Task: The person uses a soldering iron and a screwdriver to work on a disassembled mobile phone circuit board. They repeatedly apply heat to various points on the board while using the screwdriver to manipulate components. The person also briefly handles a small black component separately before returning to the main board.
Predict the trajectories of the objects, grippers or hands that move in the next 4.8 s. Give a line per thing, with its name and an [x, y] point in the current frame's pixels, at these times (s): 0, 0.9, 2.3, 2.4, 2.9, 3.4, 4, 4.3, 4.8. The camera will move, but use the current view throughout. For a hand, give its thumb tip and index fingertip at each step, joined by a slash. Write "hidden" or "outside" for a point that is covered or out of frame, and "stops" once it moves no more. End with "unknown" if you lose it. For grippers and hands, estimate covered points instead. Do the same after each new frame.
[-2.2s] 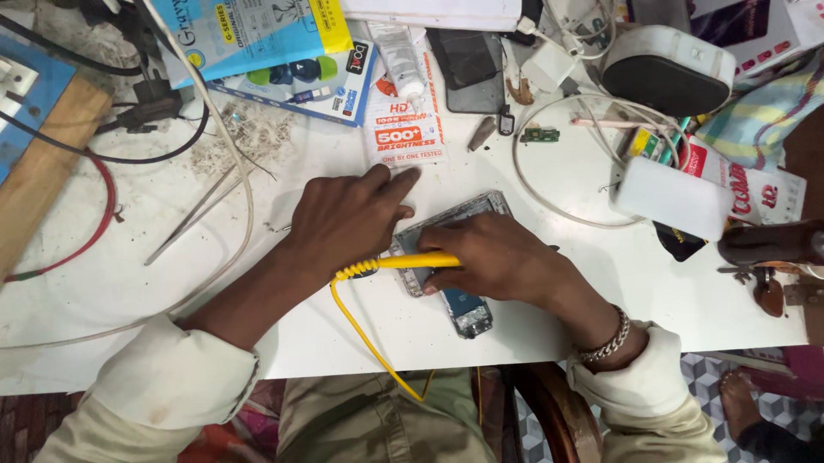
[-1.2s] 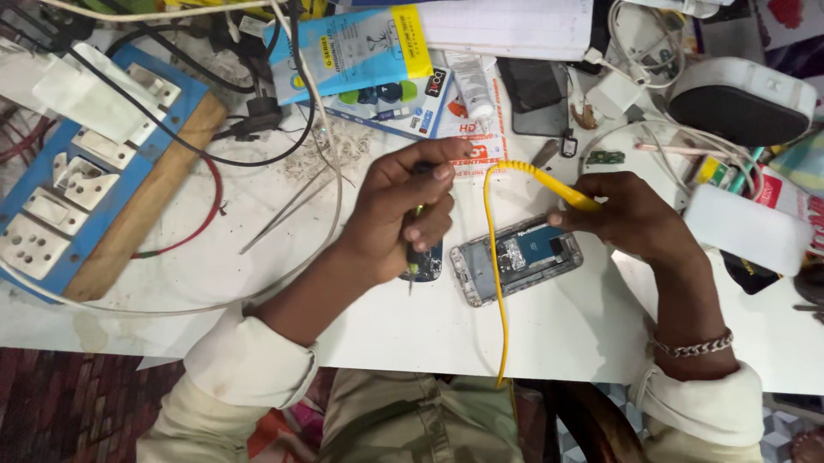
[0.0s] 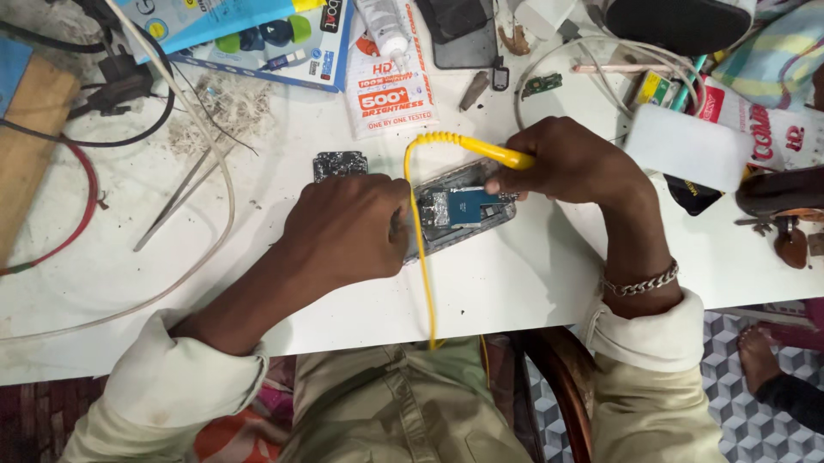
yellow soldering iron: [515, 159] [506, 256] [505, 170] [509, 169] [518, 177] [509, 212] [504, 184] stops
gray phone chassis: [457, 210] [455, 192] [458, 208] [457, 206] [455, 199] [443, 214] [449, 199] [445, 199] [441, 205]
blue L-shaped circuit board: [463, 207] [461, 203] [448, 199] [448, 197] [442, 191] [425, 191] stops
left hand: [400, 233]/[396, 219] [422, 239]/[412, 199] [426, 237]/[413, 186] [420, 237]/[415, 186] [417, 231]/[412, 182] [395, 223]/[394, 173] [394, 229]/[395, 173] [389, 220]/[389, 175] [382, 214]/[386, 172]
right hand: [490, 190]/[510, 180] [481, 273]/[483, 255] [497, 180]/[484, 164] [500, 183]/[486, 167] [500, 181]/[492, 155] [490, 229]/[475, 171] [481, 203]/[493, 166] [483, 206]/[486, 168] [487, 207]/[489, 170]

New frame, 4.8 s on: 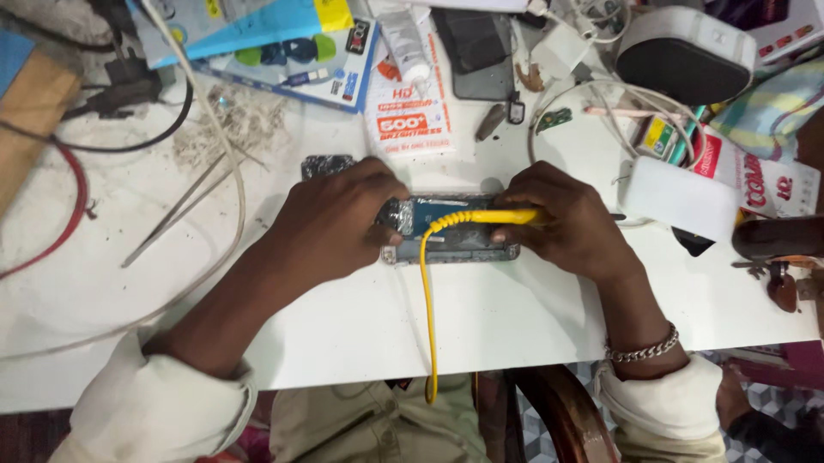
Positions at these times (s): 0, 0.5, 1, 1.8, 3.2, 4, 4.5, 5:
yellow soldering iron: [518, 216] [515, 211] [509, 221] [508, 211] [508, 210] [741, 200] [637, 124] [644, 145]
black and green screwdriver: hidden hidden hidden hidden hidden [336, 215] [392, 177] [406, 178]
gray phone chassis: [452, 233] [450, 229] [449, 231] [449, 225] [450, 216] [448, 228] stops
left hand: [394, 240]/[401, 198] [394, 239]/[399, 209] [398, 241]/[401, 210] [390, 242]/[414, 201] [399, 243]/[415, 187] [354, 179]/[377, 152] [345, 107]/[375, 134] [397, 162]/[391, 164]
right hand: [496, 238]/[500, 202] [497, 231]/[501, 202] [486, 235]/[499, 209] [479, 225]/[488, 183] [498, 223]/[495, 191] [791, 191]/[735, 164] [746, 132]/[655, 107] [748, 119]/[659, 134]

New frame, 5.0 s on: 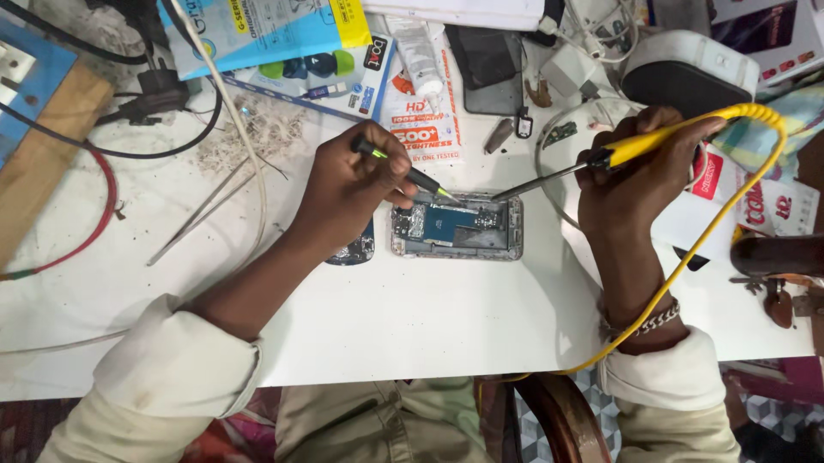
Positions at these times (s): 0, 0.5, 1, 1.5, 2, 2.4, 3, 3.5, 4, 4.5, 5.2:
yellow soldering iron: [633, 147] [600, 149] [604, 172] [552, 199] [503, 212] [557, 237] [603, 163] [583, 140] [528, 190] [521, 207] [518, 197]
black and green screwdriver: [412, 175] [365, 178] [325, 141] [355, 159] [351, 164] [348, 164] [351, 163] [340, 145] [343, 153] [351, 163] [357, 167]
blue L-shaped circuit board: [444, 224] [444, 224] [444, 224] [444, 224] [449, 246] [472, 223] [520, 123] [540, 110] stops
dark circuit board with silver components: [355, 246] [355, 246] [355, 246] [355, 217] [350, 215] [350, 215] [343, 223] [407, 213] [404, 213] [423, 201] [433, 207]
left hand: [404, 159]/[398, 162] [366, 130]/[350, 164] [356, 132]/[344, 178] [355, 190]/[348, 148] [350, 191]/[348, 154] [364, 190]/[346, 156] [359, 221]/[340, 156] [402, 182]/[352, 172] [381, 166]/[381, 156] [373, 175]/[394, 153] [388, 197]/[385, 181]
right hand: [727, 120]/[647, 137] [685, 124]/[614, 137] [683, 127]/[613, 161] [509, 194]/[502, 189] [486, 229]/[488, 207] [514, 214]/[530, 208] [569, 135]/[590, 152] [555, 127]/[574, 125] [515, 196]/[507, 178] [501, 224]/[484, 202] [495, 211]/[491, 170]

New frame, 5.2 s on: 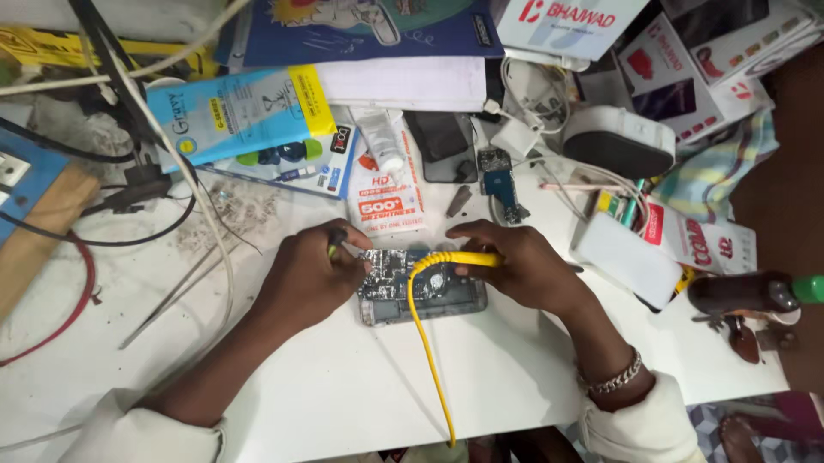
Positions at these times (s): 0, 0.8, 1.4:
black and green screwdriver: [335, 244] [368, 280] [370, 286]
dark circuit board with silver components: [406, 274] [416, 288] [419, 285]
left hand: [365, 269]/[361, 254] [388, 308]/[382, 267] [388, 316]/[391, 265]
right hand: [463, 273]/[455, 237] [453, 275]/[447, 254] [454, 274]/[452, 257]

